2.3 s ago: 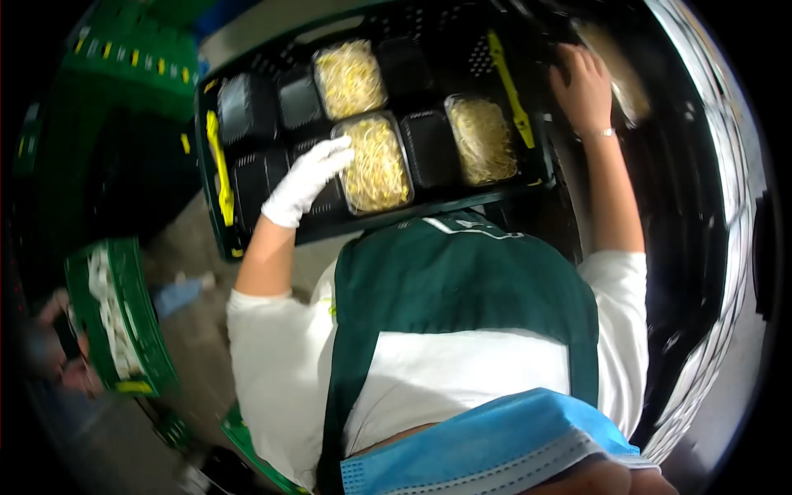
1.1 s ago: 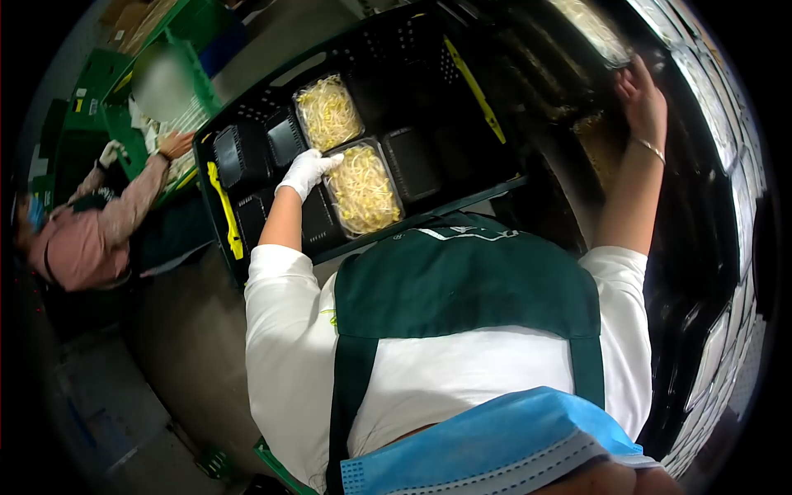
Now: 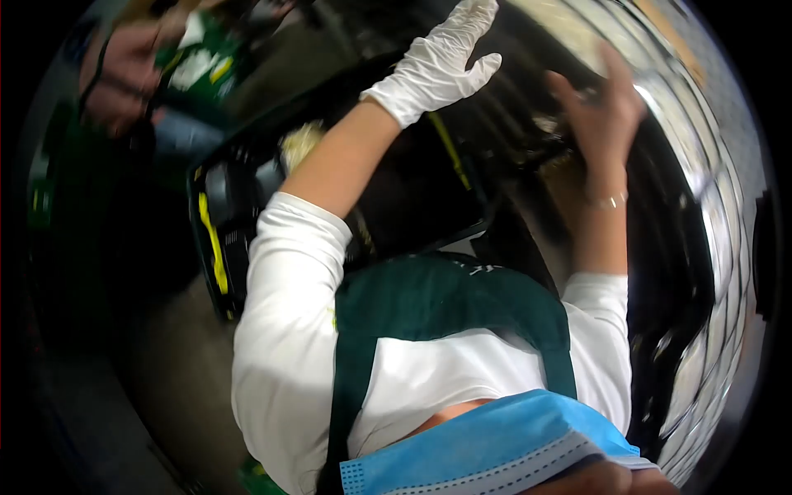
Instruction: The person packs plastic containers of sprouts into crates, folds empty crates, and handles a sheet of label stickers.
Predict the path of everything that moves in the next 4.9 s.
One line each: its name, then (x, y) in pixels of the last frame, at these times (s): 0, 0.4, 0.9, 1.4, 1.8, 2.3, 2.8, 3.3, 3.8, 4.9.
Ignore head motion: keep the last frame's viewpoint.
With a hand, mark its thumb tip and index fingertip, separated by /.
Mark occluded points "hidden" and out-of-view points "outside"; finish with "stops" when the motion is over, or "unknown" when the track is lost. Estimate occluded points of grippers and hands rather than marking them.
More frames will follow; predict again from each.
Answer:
black plastic tray of sprouts: (301, 145) (301, 145) (305, 165) (315, 164) (315, 164) (315, 164) (285, 191) (486, 249) (589, 207) (589, 207)
black plastic tray of sprouts: (225, 192) (225, 192) (228, 192) (250, 214) (448, 238) (590, 303) (576, 316) (600, 298) (598, 311) hidden
left hand: (500, 26)/outside (271, 248)/(265, 239) (232, 199)/(200, 195) (214, 263)/(235, 224) (315, 214)/(343, 207) (321, 193)/(346, 207) (251, 219)/(260, 219) (442, 219)/(438, 222) (549, 240)/(547, 236) (266, 254)/(247, 239)
right hand: (565, 37)/(592, 16) (333, 154)/(348, 140) (312, 179)/(319, 182) (275, 240)/(278, 230) (515, 276)/(515, 258) (605, 324)/(618, 318) (556, 323)/(570, 303) (570, 310)/(583, 298) (573, 277)/(585, 270) (383, 249)/(384, 221)

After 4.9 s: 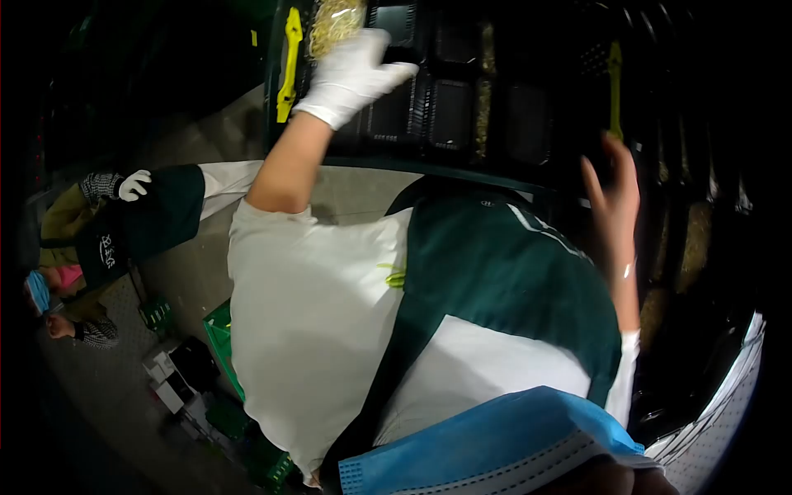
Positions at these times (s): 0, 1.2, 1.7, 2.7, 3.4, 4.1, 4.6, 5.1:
black plastic tray of sprouts: (337, 121) (710, 302) (735, 294) hidden hidden hidden hidden hidden
black plastic tray of sprouts: hidden hidden hidden (546, 36) (713, 301) hidden hidden hidden
black plastic tray of sprouts: (394, 22) (394, 22) (394, 22) (394, 22) (394, 22) (464, 30) (606, 84) (688, 409)
left hand: (405, 76)/(379, 47) (722, 333)/(757, 296) (722, 332)/(716, 325) (371, 79)/(365, 62) (685, 264)/(695, 240) (520, 54)/outside (660, 131)/(661, 100) (566, 100)/(542, 61)
right hand: (584, 159)/(605, 133) (671, 393)/(704, 395) (655, 368)/(664, 365) (526, 40)/(557, 11) (708, 361)/(717, 345) (660, 176)/(674, 160) (688, 167)/(669, 134) (672, 455)/(677, 449)

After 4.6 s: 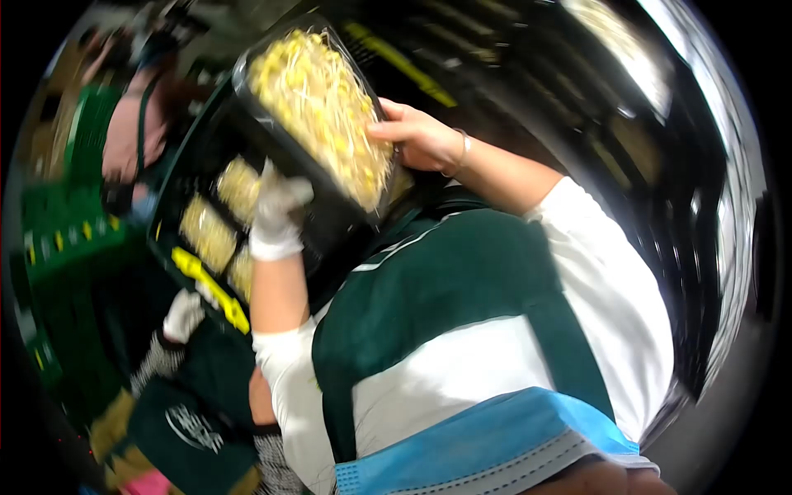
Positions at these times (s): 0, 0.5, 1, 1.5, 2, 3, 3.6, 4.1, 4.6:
black plastic tray of sprouts: (319, 121) (671, 204) (662, 156) hidden hidden hidden hidden hidden hidden
black plastic tray of sprouts: (355, 168) (355, 168) (359, 177) (320, 149) (350, 122) hidden hidden hidden hidden
black plastic tray of sprouts: (305, 119) (305, 119) (305, 119) (305, 119) (305, 119) (372, 87) (682, 145) (674, 152) (687, 161)
left hand: (299, 182)/(309, 122) (337, 141)/(300, 138) (337, 149)/(327, 153) (273, 151)/(264, 147) (336, 145)/(316, 137) (267, 186)/(273, 174) (661, 49)/(674, 58) (583, 53)/(581, 26) (312, 309)/(286, 293)
right hand: (371, 125)/(352, 115) (705, 250)/(706, 238) (645, 161)/(665, 144) (542, 172)/(554, 140) (362, 153)/(370, 146) (425, 137)/(446, 113) (679, 180)/(686, 172) (646, 162)/(664, 149) (366, 142)/(369, 95)

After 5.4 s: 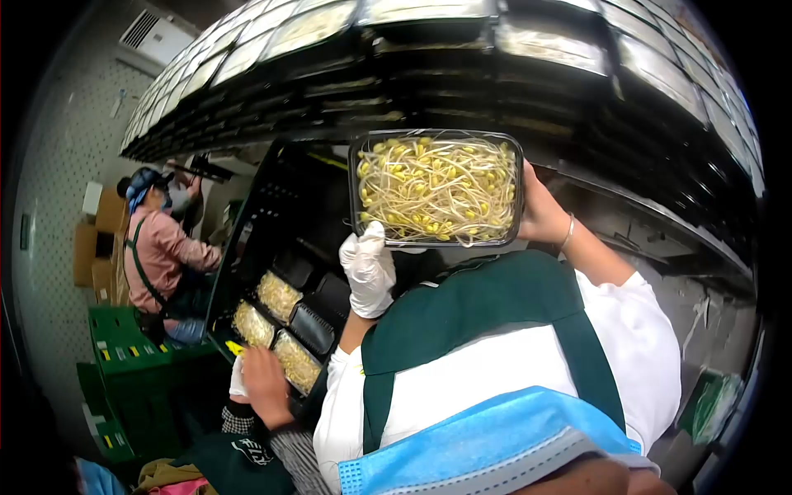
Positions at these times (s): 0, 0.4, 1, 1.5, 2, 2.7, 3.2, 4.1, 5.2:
black plastic tray of sprouts: (436, 189) (582, 30) hidden hidden hidden hidden hidden hidden hidden
empty dark folding crate with yellow latches: hidden hidden (354, 255) (354, 255) (354, 255) (331, 265) (276, 383) (219, 450) (233, 435)
left hand: (375, 228)/(379, 215) outside/(519, 3) (532, 206)/(524, 201) (438, 316)/(434, 321) (373, 358)/(376, 361) (419, 400)/(425, 399) (362, 457)/(364, 458) outside (231, 480)/(218, 473)
right hand: (492, 230)/(503, 151) (588, 234)/(594, 191) (576, 228)/(570, 202) (496, 249)/(484, 232) (387, 271)/(374, 257) (336, 280)/(335, 273) (256, 382)/(257, 380) (156, 401)/(160, 398) (175, 409)/(163, 393)

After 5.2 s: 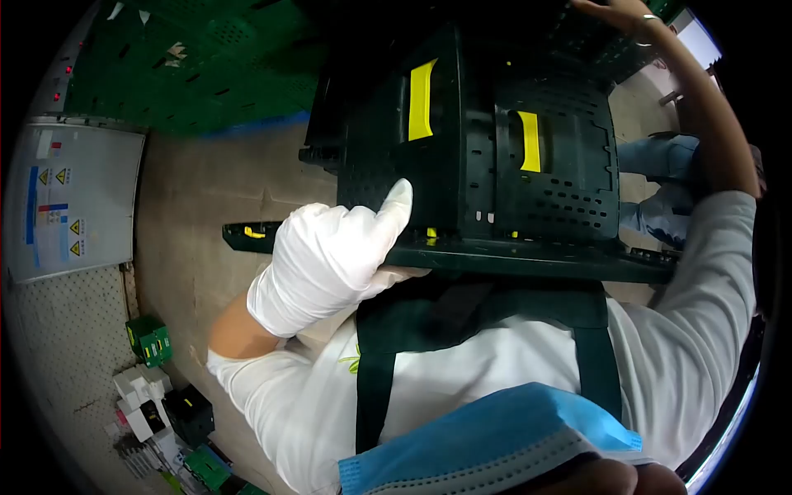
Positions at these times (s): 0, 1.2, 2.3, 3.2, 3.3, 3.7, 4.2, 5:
empty dark folding crate with yellow latches: (476, 161) (477, 142) (495, 130) stops
left hand: (406, 266)/(404, 192) (335, 185)/(341, 184) (547, 279)/(554, 273) (659, 297)/(655, 289) (670, 290)/(667, 282) (683, 286)/(679, 280) (693, 275)/(688, 268) (687, 222)/(681, 218)
right hand: (577, 7)/outside (622, 187)/(613, 192) (572, 320)/(565, 313) (642, 350)/(635, 353) (657, 350)/(651, 353) (707, 367)/(702, 368) unknown

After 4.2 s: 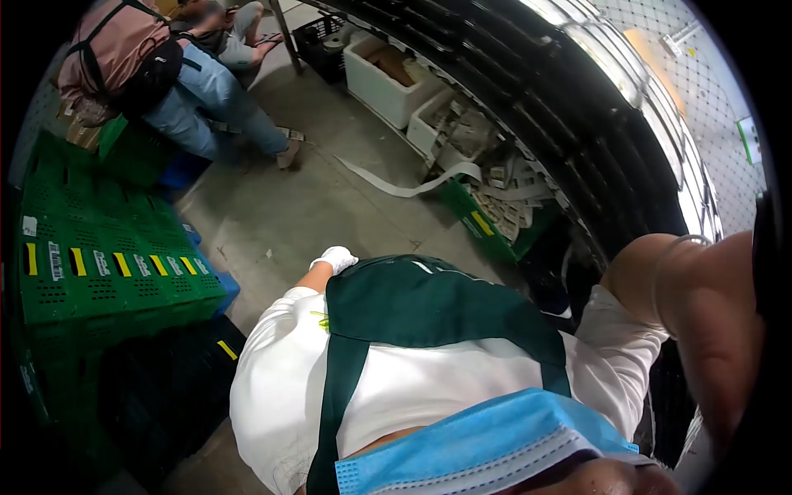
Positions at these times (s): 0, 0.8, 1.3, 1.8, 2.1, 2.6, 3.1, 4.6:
long strip of label stickers: (510, 200) (510, 200) (510, 200) (510, 200) (510, 200) (510, 200) (510, 200) (508, 184)
left hand: (355, 264)/(346, 263) (288, 231)/(281, 239) (312, 192)/(305, 201) (294, 192)/(288, 202) (294, 192)/(288, 201) (296, 224)/(288, 233) (364, 232)/(350, 235) (378, 228)/(369, 227)

